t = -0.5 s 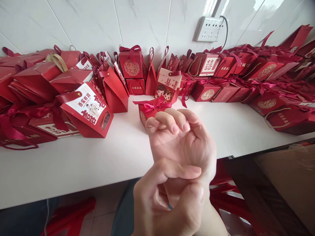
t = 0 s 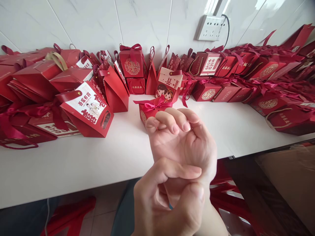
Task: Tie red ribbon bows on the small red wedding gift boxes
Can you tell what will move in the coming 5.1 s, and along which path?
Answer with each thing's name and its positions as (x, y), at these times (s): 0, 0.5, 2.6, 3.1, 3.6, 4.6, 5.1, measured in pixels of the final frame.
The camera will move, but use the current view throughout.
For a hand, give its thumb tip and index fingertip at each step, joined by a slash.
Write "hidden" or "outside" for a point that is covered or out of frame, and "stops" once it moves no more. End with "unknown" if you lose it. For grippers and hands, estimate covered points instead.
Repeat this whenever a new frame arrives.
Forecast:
right hand: (192, 112)/(196, 124) (191, 112)/(195, 124) (194, 110)/(194, 125) (187, 110)/(189, 126) stops

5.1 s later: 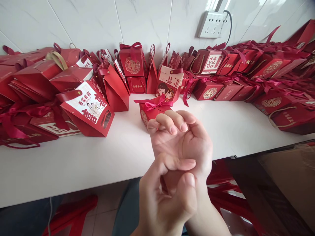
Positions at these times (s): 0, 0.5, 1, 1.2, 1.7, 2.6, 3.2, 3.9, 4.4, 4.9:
small red gift box with ribbon bow and gold rope handles: (153, 109) (153, 109) (153, 109) (153, 109) (153, 109) (146, 121) (149, 126) (148, 122) (147, 122) (151, 126)
left hand: (187, 171)/(190, 171) (140, 160)/(127, 126) (142, 143)/(154, 128) (136, 126)/(141, 116) (122, 102)/(132, 101) (120, 112)/(124, 123) (121, 113)/(126, 124) (131, 110)/(128, 111) (141, 127)/(133, 139) (126, 114)/(117, 126)
right hand: (189, 110)/(190, 125) (112, 172)/(112, 124) (140, 123)/(140, 103) (148, 117)/(161, 94) (164, 106)/(157, 94) (177, 107)/(165, 116) (177, 106)/(180, 122) (156, 127)/(157, 110) (160, 124)/(164, 123) (170, 108)/(176, 114)

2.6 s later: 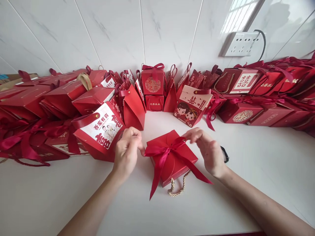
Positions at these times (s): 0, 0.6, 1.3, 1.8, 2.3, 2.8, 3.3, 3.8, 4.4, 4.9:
small red gift box with ribbon bow and gold rope handles: (170, 157) (171, 158) (169, 153) (168, 152) (175, 161) (169, 149) (178, 147) (175, 146) (175, 150) (176, 151)
left hand: (138, 137)/(140, 150) (138, 138)/(143, 152) (150, 136)/(146, 134) (162, 161)/(151, 177) (146, 143)/(133, 159) (114, 122)/(109, 139) (105, 118)/(113, 137) (155, 144)/(152, 140) (162, 150)/(155, 157) (155, 142)/(150, 155)
right hand: (216, 142)/(192, 147) (209, 136)/(215, 160) (182, 164)/(183, 139) (186, 158)/(193, 160) (201, 139)/(208, 147) (245, 120)/(249, 130) (246, 119)/(251, 134) (193, 129)/(189, 134) (193, 142)/(193, 147) (191, 142)/(197, 153)

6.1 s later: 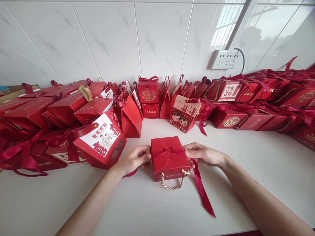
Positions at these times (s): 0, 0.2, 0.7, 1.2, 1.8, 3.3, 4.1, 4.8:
small red gift box with ribbon bow and gold rope handles: (170, 158) (170, 158) (170, 159) (170, 161) (168, 165) (168, 165) (167, 163) (167, 162)
left hand: (154, 154)/(144, 160) (155, 154)/(144, 160) (153, 151)/(144, 160) (155, 152)/(154, 149) (163, 144)/(163, 150) (163, 144)/(166, 156) (162, 144)/(156, 161) (163, 146)/(155, 165)
right hand: (184, 153)/(190, 161) (184, 153)/(188, 162) (190, 149)/(191, 156) (162, 142)/(162, 145) (163, 146)/(159, 146) (168, 144)/(169, 149) (171, 146)/(169, 149) (171, 147)/(172, 151)

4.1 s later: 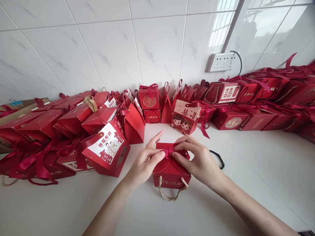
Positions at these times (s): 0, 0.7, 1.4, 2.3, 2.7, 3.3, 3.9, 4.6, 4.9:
left hand: (164, 150)/(160, 167) (166, 152)/(159, 170) (169, 152)/(161, 170) (169, 153)/(164, 172) (169, 154)/(162, 172) (165, 151)/(169, 159) (162, 154)/(161, 162) (164, 153)/(165, 148) (162, 152)/(157, 143)
right hand: (174, 152)/(172, 154) (174, 152)/(174, 156) (175, 148)/(174, 154) (174, 149)/(174, 153) (174, 149)/(174, 155) (175, 154)/(178, 160) (178, 161)/(185, 162) (181, 161)/(177, 161) (175, 154)/(178, 159)

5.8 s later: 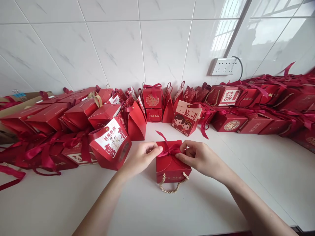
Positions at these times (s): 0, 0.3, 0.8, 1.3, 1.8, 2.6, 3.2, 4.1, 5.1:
small red gift box with ribbon bow and gold rope handles: (172, 163) (171, 163) (171, 162) (173, 162) (172, 163) (171, 163) (171, 163) (171, 170) (172, 164)
left hand: (163, 147)/(152, 157) (162, 147)/(151, 157) (162, 147)/(149, 155) (163, 148)/(150, 157) (163, 149)/(149, 156) (163, 149)/(149, 157) (164, 150)/(149, 157) (163, 151)/(152, 159) (161, 157)/(152, 162)
right hand: (176, 155)/(183, 159) (175, 156)/(188, 160) (175, 153)/(189, 164) (177, 159)/(195, 163) (180, 158)/(196, 166) (176, 155)/(194, 164) (185, 160)/(194, 167) (180, 169)/(198, 184) (183, 157)/(197, 165)

